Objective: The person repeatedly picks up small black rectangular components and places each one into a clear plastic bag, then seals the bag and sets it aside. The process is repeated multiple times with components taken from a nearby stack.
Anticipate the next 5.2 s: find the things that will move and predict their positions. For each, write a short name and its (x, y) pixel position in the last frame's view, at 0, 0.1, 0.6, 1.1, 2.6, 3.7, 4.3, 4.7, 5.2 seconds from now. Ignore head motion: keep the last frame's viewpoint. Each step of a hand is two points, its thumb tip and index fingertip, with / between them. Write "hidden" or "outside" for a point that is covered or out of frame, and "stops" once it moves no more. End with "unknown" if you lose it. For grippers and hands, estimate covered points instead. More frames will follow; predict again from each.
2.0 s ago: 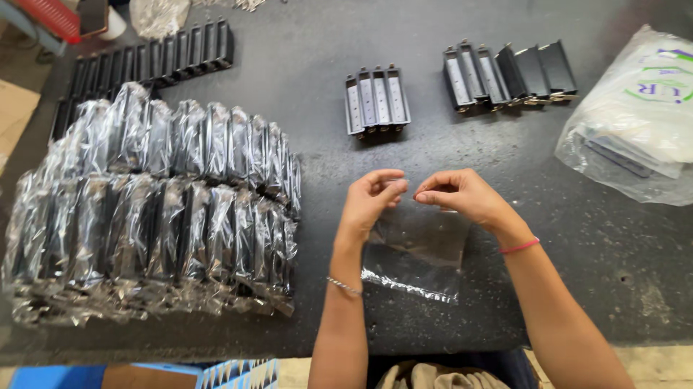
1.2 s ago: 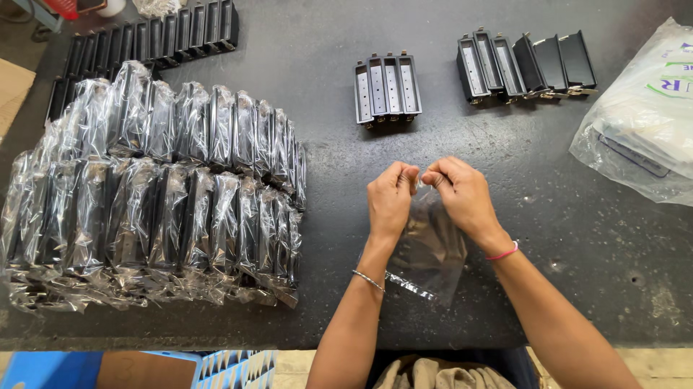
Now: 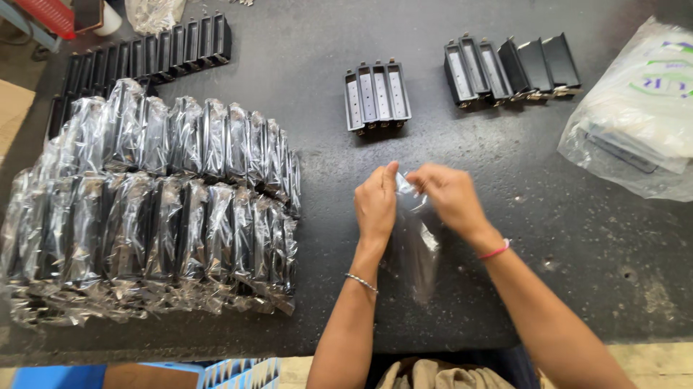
clear plastic bag: (418, 236) (431, 230) (424, 236) (437, 237) (446, 217) (450, 168) (472, 179) (476, 174) (417, 189)
left hand: (399, 163)/(396, 184) (403, 165)/(397, 189) (411, 171)/(402, 174) (405, 167)/(406, 180) (386, 162)/(404, 167) (451, 204)/(451, 199) (472, 236)/(462, 226) (446, 217)/(441, 210) (372, 168)/(375, 175)
right hand: (421, 170)/(421, 178) (426, 166)/(433, 179) (426, 174)/(429, 174) (425, 167)/(424, 173) (483, 138)/(474, 166) (437, 164)/(441, 141) (448, 150)/(455, 149) (424, 172)/(457, 124) (401, 213)/(414, 145)

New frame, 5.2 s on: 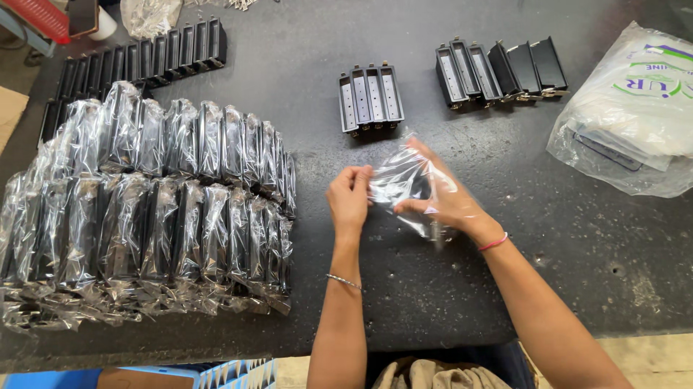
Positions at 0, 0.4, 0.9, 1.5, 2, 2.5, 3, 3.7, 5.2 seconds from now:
clear plastic bag: (412, 189) (363, 176) (358, 174) (361, 169) (363, 168) (364, 168) (396, 167) (419, 156) (418, 174)
black rectangular component: (391, 94) (391, 94) (391, 94) (391, 94) (418, 120) (458, 127) (467, 191) (442, 171) (414, 161)
left hand: (367, 170)/(370, 176) (310, 169)/(308, 170) (410, 195)/(399, 156) (399, 167)/(395, 152) (402, 164)/(400, 151) (403, 164)/(402, 150) (439, 177)/(442, 157) (462, 191)/(465, 164) (441, 187)/(440, 170)
right hand: (396, 213)/(408, 146) (397, 219)/(405, 160) (414, 211)/(409, 163) (401, 128)/(403, 106) (435, 135)/(449, 131) (485, 125)/(479, 131) (499, 189)/(493, 193) (482, 190)/(478, 186) (462, 186)/(457, 171)

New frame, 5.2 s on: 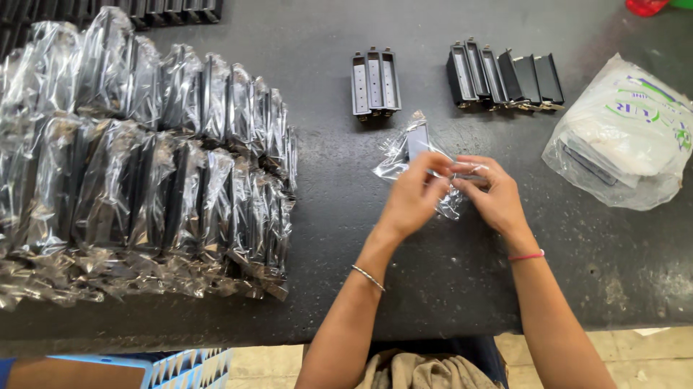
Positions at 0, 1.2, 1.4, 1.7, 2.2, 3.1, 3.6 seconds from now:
clear plastic bag: (417, 168) (398, 198) (401, 196) (402, 200) (403, 178) (398, 185) (391, 201)
black rectangular component: (420, 153) (394, 202) (394, 200) (394, 206) (400, 192) (396, 188) (390, 199)
left hand: (442, 182)/(443, 165) (418, 178)/(401, 183) (395, 156)/(363, 146) (406, 176)/(374, 168) (392, 153)/(383, 161) (397, 163)/(390, 158) (386, 157)/(380, 157)
right hand: (456, 184)/(453, 169) (486, 169)/(484, 165) (482, 167)/(481, 164) (459, 176)/(463, 168) (444, 170)/(436, 159) (414, 167)/(405, 159) (405, 179)/(394, 171)

